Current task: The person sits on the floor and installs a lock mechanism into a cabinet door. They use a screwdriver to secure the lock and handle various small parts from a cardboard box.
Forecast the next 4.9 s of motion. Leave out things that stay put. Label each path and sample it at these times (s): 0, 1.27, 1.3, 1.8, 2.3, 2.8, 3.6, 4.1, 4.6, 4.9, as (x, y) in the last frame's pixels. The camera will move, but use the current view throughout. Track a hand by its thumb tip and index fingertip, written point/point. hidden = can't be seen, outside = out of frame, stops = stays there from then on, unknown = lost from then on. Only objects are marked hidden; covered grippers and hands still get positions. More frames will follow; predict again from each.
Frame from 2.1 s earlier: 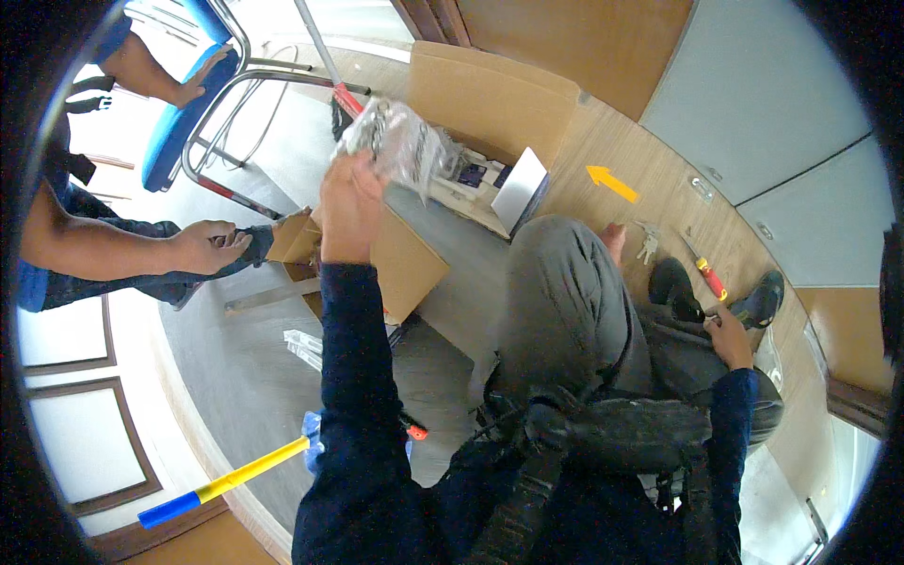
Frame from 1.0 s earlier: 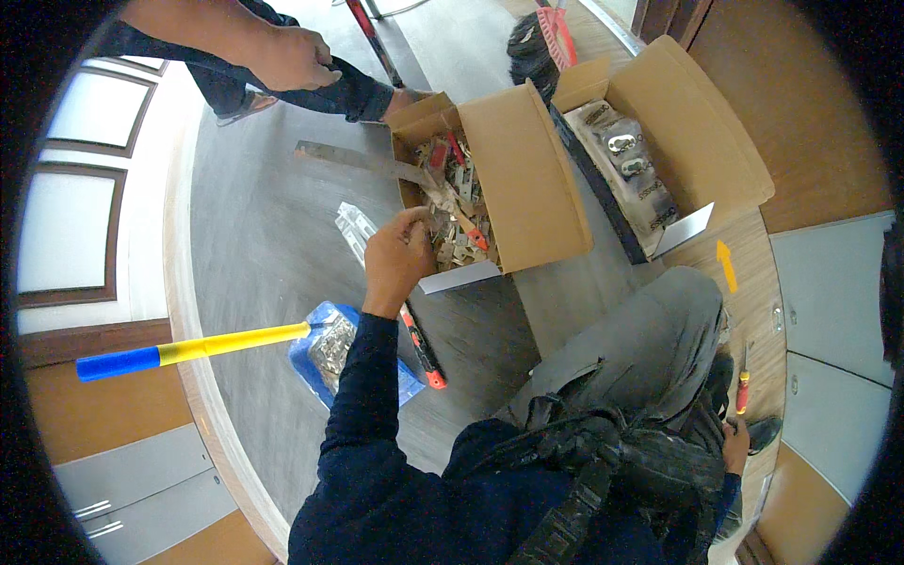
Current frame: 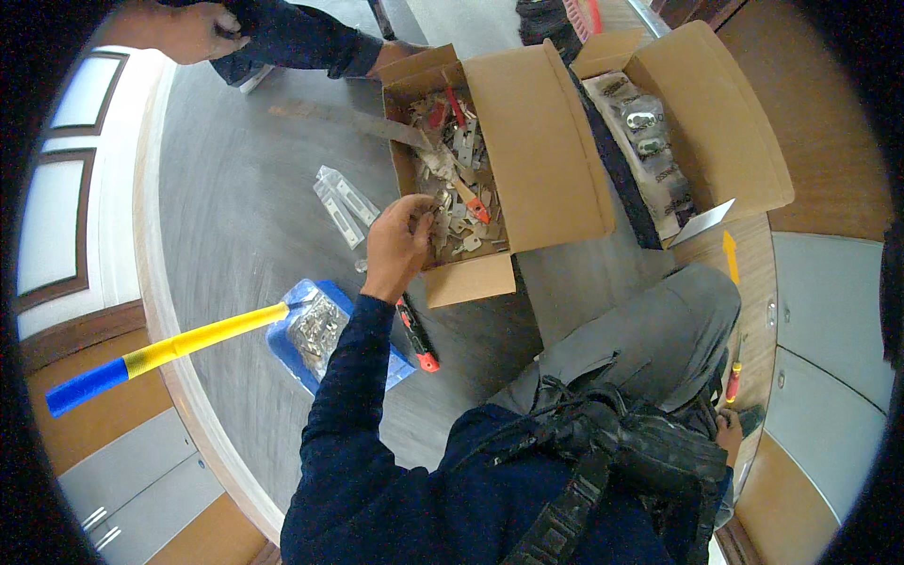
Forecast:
black marker pen: hidden hidden hidden hidden hidden (727, 407) (745, 422) (742, 405) (781, 399) (775, 423)
left hand: (428, 215)/(428, 201) (481, 289)/(482, 273) (478, 287)/(479, 272) (457, 290)/(455, 279) (493, 338)/(488, 325) (702, 403)/(696, 396) (749, 409)/(749, 396) (741, 398)/(730, 385) (774, 389)/(767, 379) (770, 382)/(768, 373)
right hand: (723, 417)/(724, 412) (682, 534)/(692, 529) (682, 533)/(692, 527) (676, 531)/(687, 527) (721, 445)/(727, 437) (723, 405)/(717, 393) (741, 422)/(746, 415) (739, 412)/(743, 400) (775, 405)/(774, 389) (785, 431)/(779, 418)

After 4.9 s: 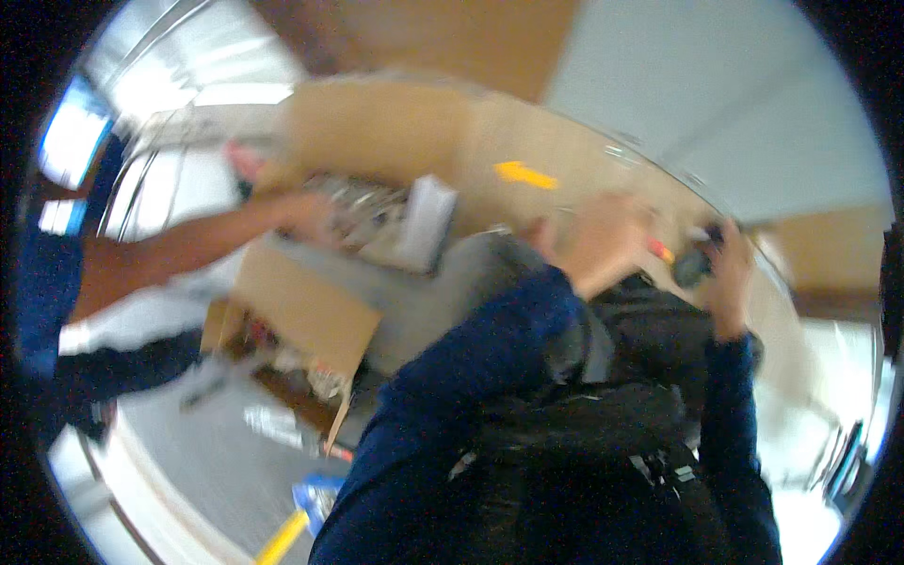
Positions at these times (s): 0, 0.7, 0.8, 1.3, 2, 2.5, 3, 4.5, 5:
black marker pen: (713, 236) (701, 218) (698, 215) (684, 218) (650, 206) (645, 207) (640, 179) (633, 171) (631, 171)
oval metal lock plate: (621, 155) (618, 155) (614, 154) (623, 153) (627, 139) stops
left hand: (656, 224)/(649, 216) (606, 161)/(599, 149) (604, 154)/(600, 138) (613, 149)/(610, 152) (621, 134)/(616, 134) stops
right hand: (731, 228)/(714, 226) (698, 223)/(696, 233) (696, 221)/(694, 231) (681, 223)/(684, 235) (650, 220)/(649, 217) (646, 219)/(645, 214) (639, 190)/(634, 193) (635, 172)/(630, 176) (633, 169)/(628, 171)

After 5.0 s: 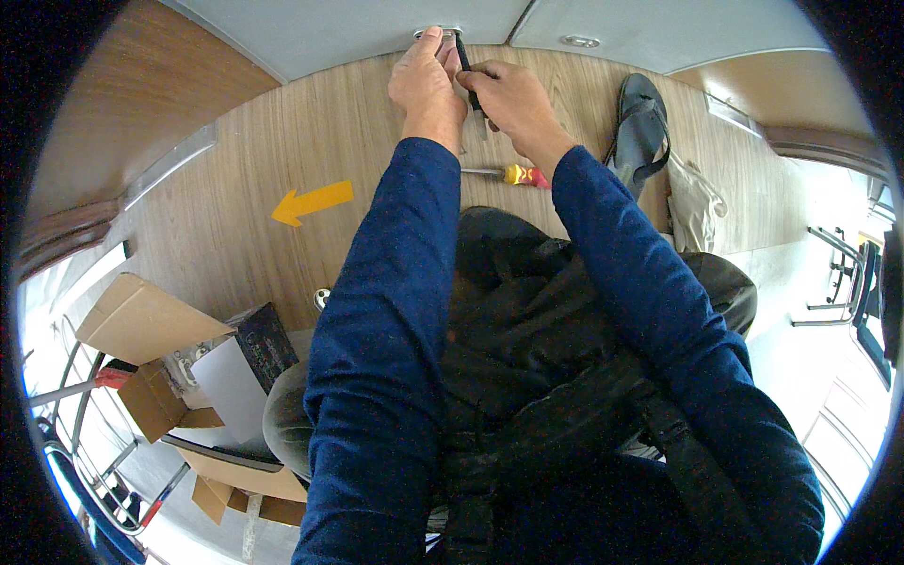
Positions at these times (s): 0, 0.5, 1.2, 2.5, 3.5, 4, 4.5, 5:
black marker pen: (469, 78) (469, 76) (468, 79) (481, 122) hidden hidden hidden (551, 142)
oval metal lock plate: (438, 32) (438, 32) (438, 33) (441, 33) (446, 36) (447, 34) (446, 33) (455, 61)
left hand: (430, 31)/(429, 36) (434, 32)/(433, 36) (434, 31)/(435, 36) (440, 27)/(435, 37) (450, 34)/(418, 57) (451, 33)/(420, 55) (448, 31)/(424, 53) (449, 55)/(448, 62)
right hand: (469, 75)/(466, 78) (470, 75)/(463, 74) (467, 70)/(454, 77) (471, 94)/(462, 99) (464, 77)/(455, 91) (461, 68)/(450, 82) (457, 68)/(445, 81) (551, 148)/(557, 147)

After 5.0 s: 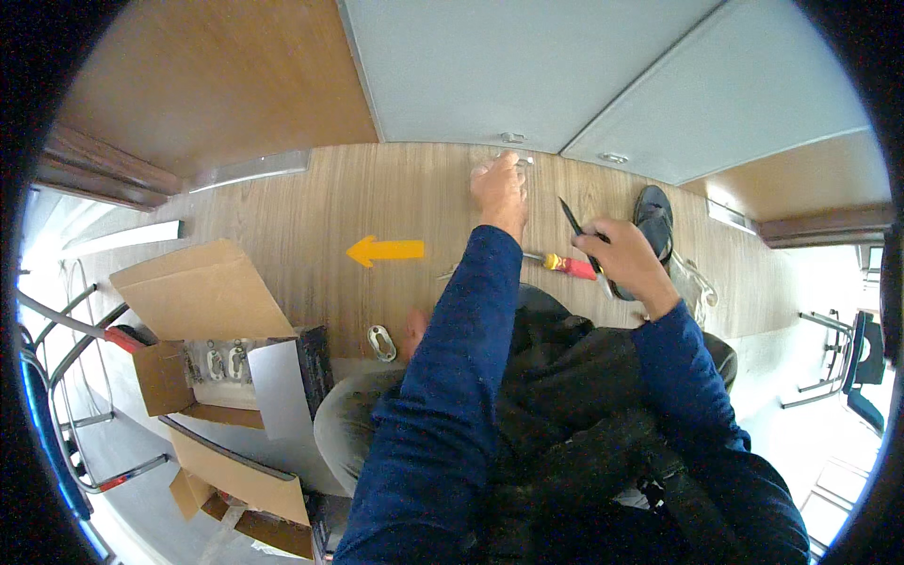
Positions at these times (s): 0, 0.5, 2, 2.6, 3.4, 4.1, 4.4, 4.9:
black marker pen: (581, 236) hidden (540, 347) (510, 353) (639, 492) (723, 354) (487, 288) (344, 319)
oval metal lock plate: (517, 160) hidden (332, 252) stops
left hand: (510, 152)/(506, 157) (430, 193)/(419, 169) (505, 302)/(488, 284) (470, 330)/(480, 325) (577, 455)/(568, 434) (453, 461)/(444, 435) (459, 439)/(463, 423) (463, 443)/(467, 428)
right hand: (581, 240)/(584, 240) (557, 236)/(557, 222) (538, 338)/(521, 346) (572, 378)/(568, 377) (626, 447)/(623, 420) (707, 359)/(712, 343) (511, 276)/(513, 267) (377, 284)/(379, 269)

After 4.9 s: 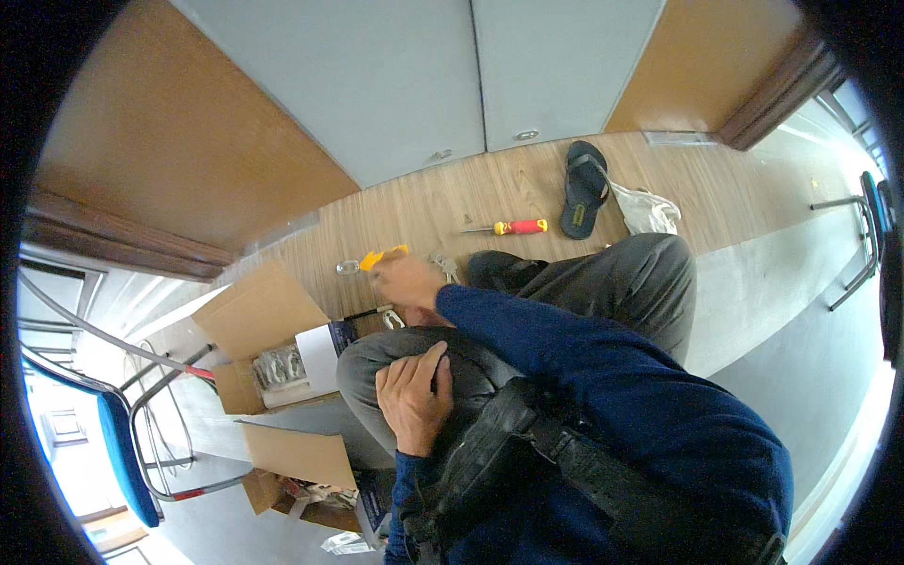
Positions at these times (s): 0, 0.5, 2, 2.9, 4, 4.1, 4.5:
red and yellow screwdriver: (513, 227) (513, 227) (513, 227) (512, 228) (497, 203) (482, 208) (470, 204)
left hand: (442, 360)/(440, 346) (440, 354)/(437, 339) (405, 424)/(394, 413) (404, 434)/(382, 422) (369, 408)/(364, 401) (358, 371)/(356, 364) (416, 266)/(419, 259)
right hand: (384, 284)/(385, 275) (568, 202)/(560, 189) (786, 218)/(770, 194) (525, 231)/(523, 216) (491, 205)/(500, 200) (476, 210)/(486, 200) (465, 210)/(475, 202)

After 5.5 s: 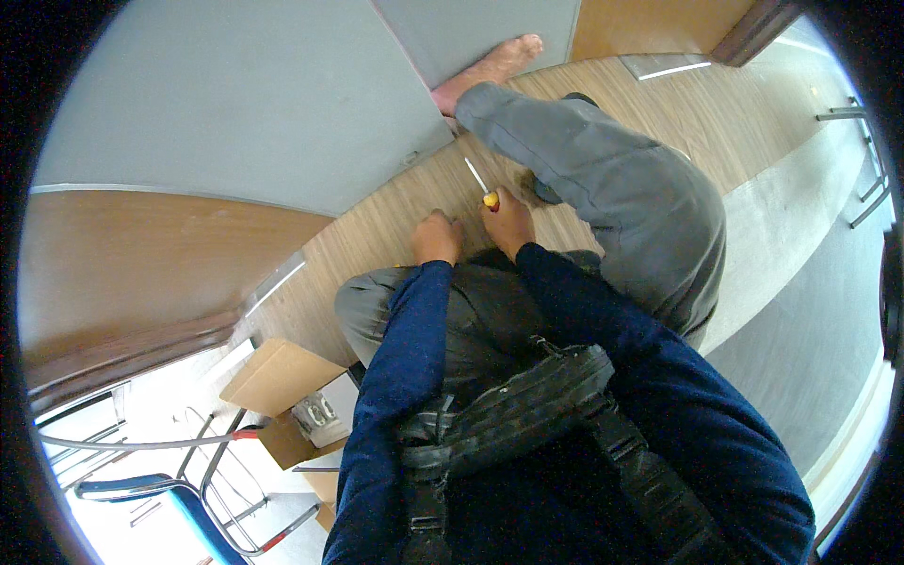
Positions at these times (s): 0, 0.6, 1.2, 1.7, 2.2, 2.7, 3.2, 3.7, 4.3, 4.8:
red and yellow screwdriver: (492, 201) (480, 230) (477, 230) (473, 231) (454, 212) (452, 204) (446, 202) (446, 202) (445, 201) (450, 189)
left hand: (458, 222)/(440, 225) (447, 190)/(453, 190) (436, 180)/(447, 186) (439, 173)/(454, 180) (460, 75)/(448, 50) (421, 76)/(400, 54) (414, 85)/(403, 60) stops
right hand: (479, 204)/(493, 201) (474, 236)/(481, 220) (472, 238)/(478, 222) (462, 223)/(466, 222) (449, 218)/(457, 213) (448, 211)/(458, 205) (441, 209)/(450, 204) (441, 208)/(451, 205) (442, 208)/(449, 206) (446, 194)/(453, 201)

